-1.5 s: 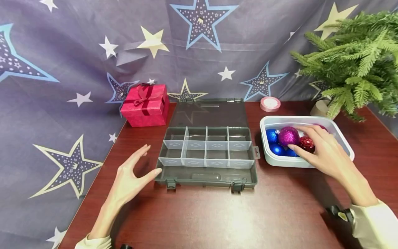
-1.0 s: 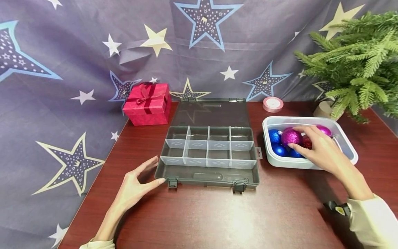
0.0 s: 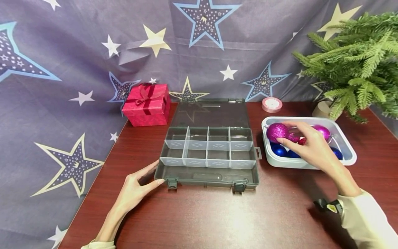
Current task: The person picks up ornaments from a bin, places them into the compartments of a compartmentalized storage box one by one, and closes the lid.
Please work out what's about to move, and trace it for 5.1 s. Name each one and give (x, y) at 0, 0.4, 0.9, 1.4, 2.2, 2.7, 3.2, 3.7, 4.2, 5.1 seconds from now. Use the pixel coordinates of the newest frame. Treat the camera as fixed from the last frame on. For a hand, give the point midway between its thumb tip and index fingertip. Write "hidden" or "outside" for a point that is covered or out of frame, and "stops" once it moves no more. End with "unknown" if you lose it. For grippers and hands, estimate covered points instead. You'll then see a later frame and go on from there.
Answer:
magenta glitter ball ornament: (277, 133) (267, 131) (254, 131) (246, 132) (241, 137) stops
magenta glitter ball ornament: (292, 138) (292, 138) (292, 138) (292, 138) (292, 138) (292, 138) (292, 138) (291, 134) (291, 134) (290, 127)
right hand: (276, 133) (265, 131) (250, 130) (241, 131) (245, 131) (271, 129) (288, 131) (285, 133) (285, 133) (288, 127)

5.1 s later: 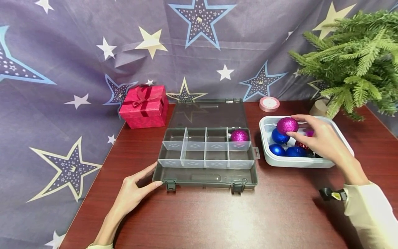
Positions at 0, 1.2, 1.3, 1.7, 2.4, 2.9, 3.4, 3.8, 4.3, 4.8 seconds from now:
magenta glitter ball ornament: (287, 127) (242, 125) (239, 125) (229, 128) (218, 138) stops
right hand: (286, 126) (241, 124) (237, 124) (226, 127) (224, 128) (242, 127) (270, 126) (280, 129) (278, 131) (276, 131)

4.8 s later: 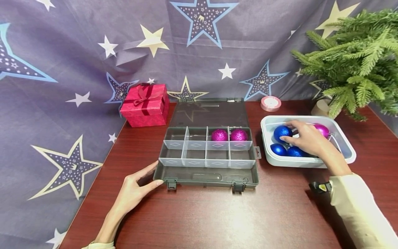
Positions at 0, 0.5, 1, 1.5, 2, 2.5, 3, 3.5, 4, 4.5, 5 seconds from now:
blue glitter ball ornament: (282, 134) (279, 129) (275, 126) (266, 125) (249, 126) (231, 126) (213, 128) (202, 128) (197, 128) (199, 136) (199, 136)
right hand: (277, 130) (276, 126) (271, 124) (263, 123) (246, 123) (226, 125) (209, 126) (199, 126) (193, 125) (196, 124) (210, 124)

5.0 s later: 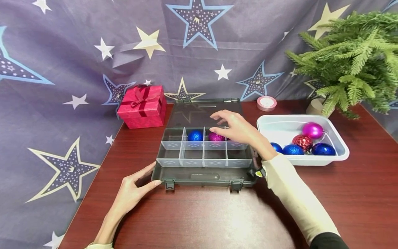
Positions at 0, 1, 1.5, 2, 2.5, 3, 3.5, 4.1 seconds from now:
right hand: (207, 124) (270, 123) (296, 124) (305, 126) (305, 129) (305, 129) (305, 128) (306, 135)

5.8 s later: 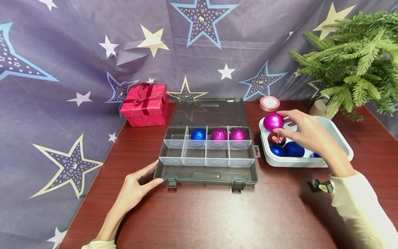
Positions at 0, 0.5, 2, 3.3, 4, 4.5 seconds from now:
smooth pink ball ornament: (274, 122) (255, 123) (216, 126) (184, 126) (176, 127) (176, 136)
right hand: (273, 123) (253, 122) (213, 125) (181, 125) (173, 126) (177, 126)

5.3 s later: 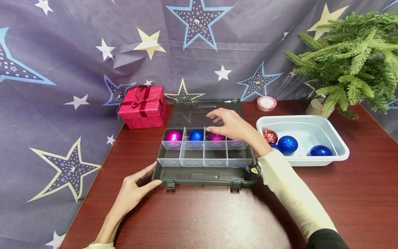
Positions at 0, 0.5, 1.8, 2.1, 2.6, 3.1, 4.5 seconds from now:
blue glitter ball ornament: (287, 145) (287, 145) (287, 145) (286, 144) (289, 139) (286, 134) (249, 137)
right hand: (203, 123) (237, 122) (283, 140) (283, 141) (285, 137) (284, 132) (248, 136)

